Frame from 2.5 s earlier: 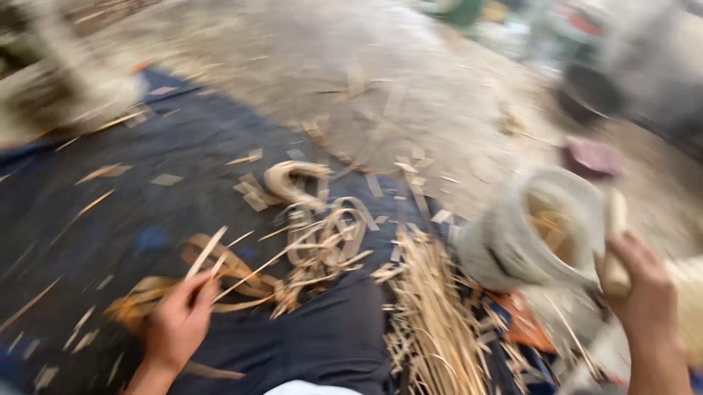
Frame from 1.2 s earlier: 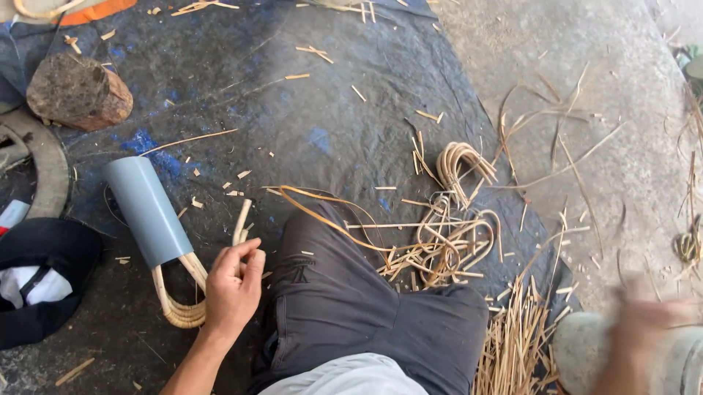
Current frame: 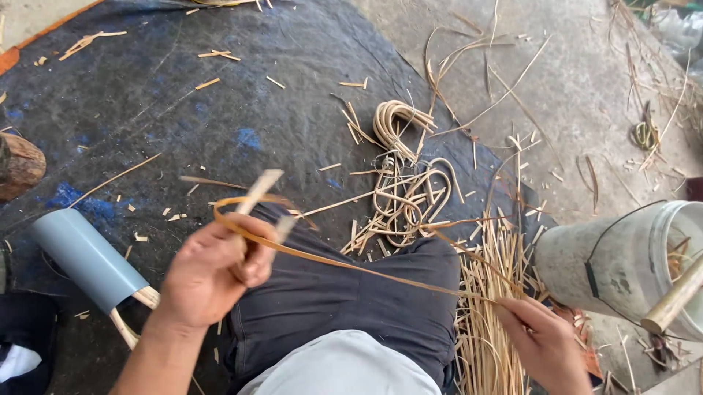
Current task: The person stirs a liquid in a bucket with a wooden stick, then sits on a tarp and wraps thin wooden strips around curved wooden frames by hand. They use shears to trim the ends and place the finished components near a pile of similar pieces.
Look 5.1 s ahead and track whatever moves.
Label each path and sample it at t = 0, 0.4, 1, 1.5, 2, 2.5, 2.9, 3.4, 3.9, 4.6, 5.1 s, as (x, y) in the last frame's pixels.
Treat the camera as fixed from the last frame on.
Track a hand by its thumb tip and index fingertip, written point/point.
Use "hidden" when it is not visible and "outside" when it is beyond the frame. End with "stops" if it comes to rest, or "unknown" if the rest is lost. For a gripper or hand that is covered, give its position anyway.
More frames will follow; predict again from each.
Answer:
long orange binding strip: (346, 266) (336, 239) (363, 279) (357, 277) (359, 282) (359, 286) (364, 287) (357, 283) (366, 285) (382, 278) (398, 302)
U-shaped rattan frame: (253, 214) (211, 225) (321, 277) (306, 267) (304, 240) (293, 240) (291, 239) (291, 245) (314, 238) (335, 221) (364, 217)
left hand: (239, 240)/(260, 231) (209, 189)/(223, 186) (346, 259)/(348, 252) (318, 244)/(326, 248) (328, 255)/(332, 251) (333, 244)/(322, 256) (333, 243)/(322, 252) (331, 241)/(327, 251) (354, 236)/(344, 248) (377, 227)/(368, 236) (374, 218)/(377, 219)
right hand: (497, 314)/(499, 302) (530, 322)/(537, 307) (394, 303)/(389, 299) (399, 303)/(390, 310) (406, 307)/(395, 320) (400, 315)/(389, 317) (391, 311)/(391, 301) (384, 316)/(383, 315) (394, 331)/(396, 339) (405, 319)/(401, 324) (449, 312)/(454, 304)

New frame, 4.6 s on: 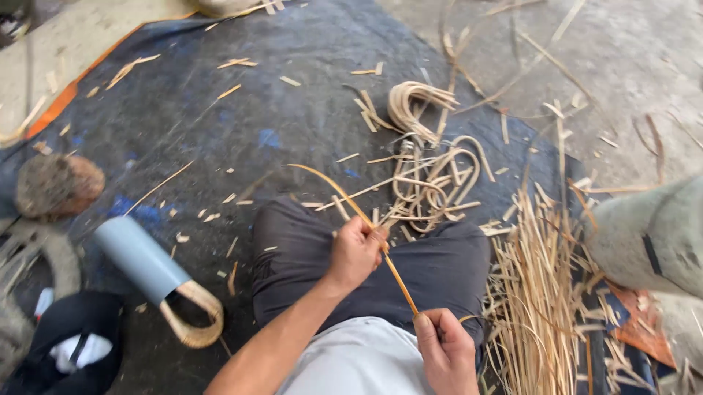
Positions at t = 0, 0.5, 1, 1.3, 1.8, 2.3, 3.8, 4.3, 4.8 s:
long orange binding strip: (395, 276) (406, 299) (430, 315) (430, 326) (471, 296) (406, 291) hidden hidden (412, 269)
U-shaped rattan frame: (347, 222) (372, 217) (387, 221) (401, 239) (426, 255) (359, 226) hidden hidden hidden
green-handled scissors: hidden (520, 361) (470, 374) (467, 373) (461, 373) outside hidden hidden hidden
short orange strip offcut: hidden hidden hidden hidden hidden (469, 236) (456, 256) (672, 367) hidden
left hand: (387, 226)/(380, 235) (382, 218)/(386, 219) (411, 244)/(414, 233) (426, 272)/(431, 252) (432, 305)/(449, 271) (368, 252)/(371, 241) unknown
right hand: (420, 317)/(416, 322) (463, 311)/(468, 303) (448, 385)/(471, 386) outside outside/(463, 373) outside (453, 278)/(453, 275) outside/(693, 355) (684, 330)/outside

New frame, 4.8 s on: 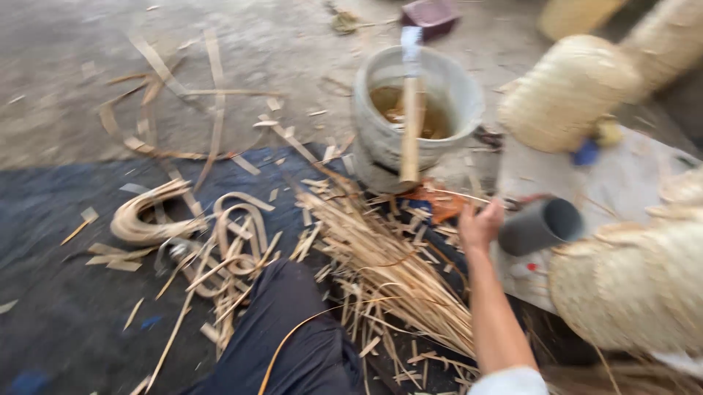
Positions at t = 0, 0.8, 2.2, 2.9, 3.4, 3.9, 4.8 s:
long orange binding strip: (288, 338) (240, 353) (306, 324) (307, 326) (261, 355) outside outside
U-shaped rattan frame: hidden outside outside outside (249, 374) (251, 375) (249, 384)
left hand: (166, 373)/(166, 369) outside outside outside (234, 390)/(234, 385) (231, 384)/(235, 379) (248, 385)/(250, 383)
right hand: (466, 193)/(489, 193) (248, 368)/(235, 349) outside/(271, 393) (288, 392)/(274, 383) (296, 370)/(295, 354) outside outside/(243, 394)

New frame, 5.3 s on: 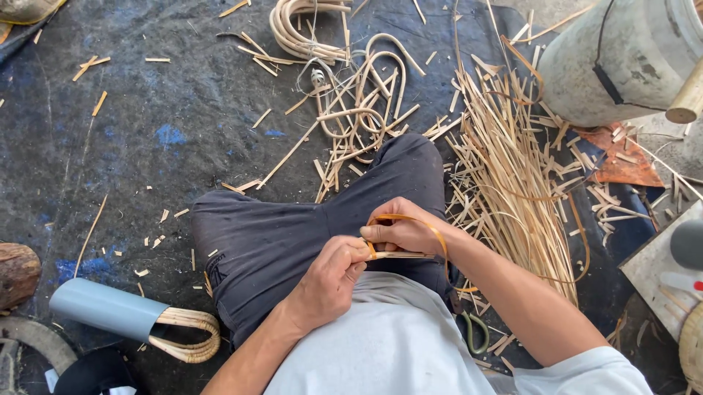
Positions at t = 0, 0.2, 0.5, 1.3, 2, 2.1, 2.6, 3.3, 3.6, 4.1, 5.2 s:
long orange binding strip: (428, 227) (427, 223) (422, 233) (422, 228) (385, 329) (384, 330) (416, 264) (454, 248) (427, 228) (386, 307) (362, 257)
U-shaped rattan frame: (379, 255) (377, 242) (376, 244) (377, 238) (377, 239) (376, 239) (374, 255) (394, 260) (393, 253) (389, 249) (378, 259)
left hand: (364, 265)/(363, 259) (362, 251)/(362, 246) (361, 251)/(361, 247) (358, 240)/(360, 240) (362, 242)/(364, 244) (362, 243)/(364, 243) (378, 265)/(375, 262) (380, 264)/(384, 252) (371, 255)/(377, 251) (372, 257)/(378, 249) (372, 264)/(366, 263)
right hand: (362, 231)/(367, 242) (364, 216)/(367, 222) (361, 218)/(367, 218) (441, 223)/(442, 219) (398, 269)/(390, 244) (389, 275)/(372, 252) (384, 249)/(384, 244) (386, 244)/(388, 256) (488, 218)/(500, 213) (408, 323)/(391, 322) (378, 248)/(381, 245)

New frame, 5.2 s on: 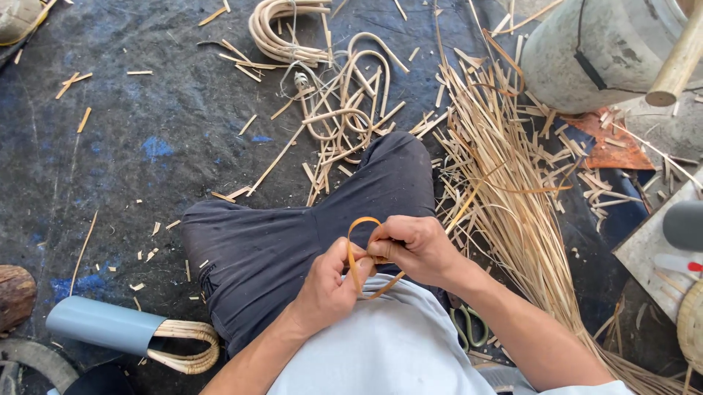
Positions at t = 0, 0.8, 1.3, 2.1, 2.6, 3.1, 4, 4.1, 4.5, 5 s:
long orange binding strip: (357, 258) (352, 257) (359, 267) (349, 260) (407, 236) (366, 190) (443, 278) (447, 289) (338, 276) (327, 273)
U-shaped rattan frame: (373, 259) (381, 268) (381, 267) (379, 265) (369, 272) (344, 248) (346, 254) (346, 256) (350, 263) (335, 259)
left hand: (368, 264)/(362, 263) (367, 273)/(366, 260) (364, 277)/(372, 272) (354, 277)/(366, 260) (339, 284)/(341, 273) (322, 272)/(327, 264) (321, 264)/(327, 261) (322, 266)/(327, 261) (328, 283)/(332, 275) (319, 281)/(321, 272)
right hand: (373, 248)/(376, 245) (369, 247)/(379, 264) (372, 244)/(375, 252) (372, 239)/(376, 250) (493, 243)/(489, 229) (360, 253)/(359, 241) (534, 297)/(541, 263) (544, 311)/(560, 260) (339, 293)/(338, 276) (333, 282)/(334, 277)

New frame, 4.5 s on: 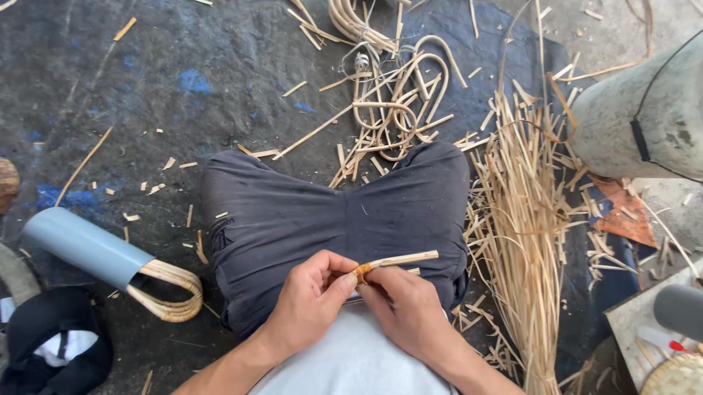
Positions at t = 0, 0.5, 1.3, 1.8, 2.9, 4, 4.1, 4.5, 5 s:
long orange binding strip: (364, 274) (353, 268) (363, 281) (355, 245) (406, 276) (420, 259) (424, 257) (413, 259) (371, 245)
U-shaped rattan frame: (379, 264) (364, 256) (361, 243) (363, 243) (365, 250) (377, 261) (378, 259) (368, 242) (375, 242)
left hand: (353, 278)/(356, 271) (344, 274)/(345, 265) (335, 247)/(337, 252) (342, 247)/(341, 246) (354, 250)/(361, 250) (361, 259)/(368, 252) (360, 258)/(366, 249) (340, 236)/(348, 235) (351, 239)/(357, 241)
right hand: (362, 292)/(364, 275) (358, 279)/(357, 274) (369, 276)/(362, 256) (357, 283)/(349, 265) (365, 253)/(367, 241) (349, 241)/(357, 249) (353, 239)/(359, 247) (445, 253)/(447, 256) (372, 273)/(360, 253)

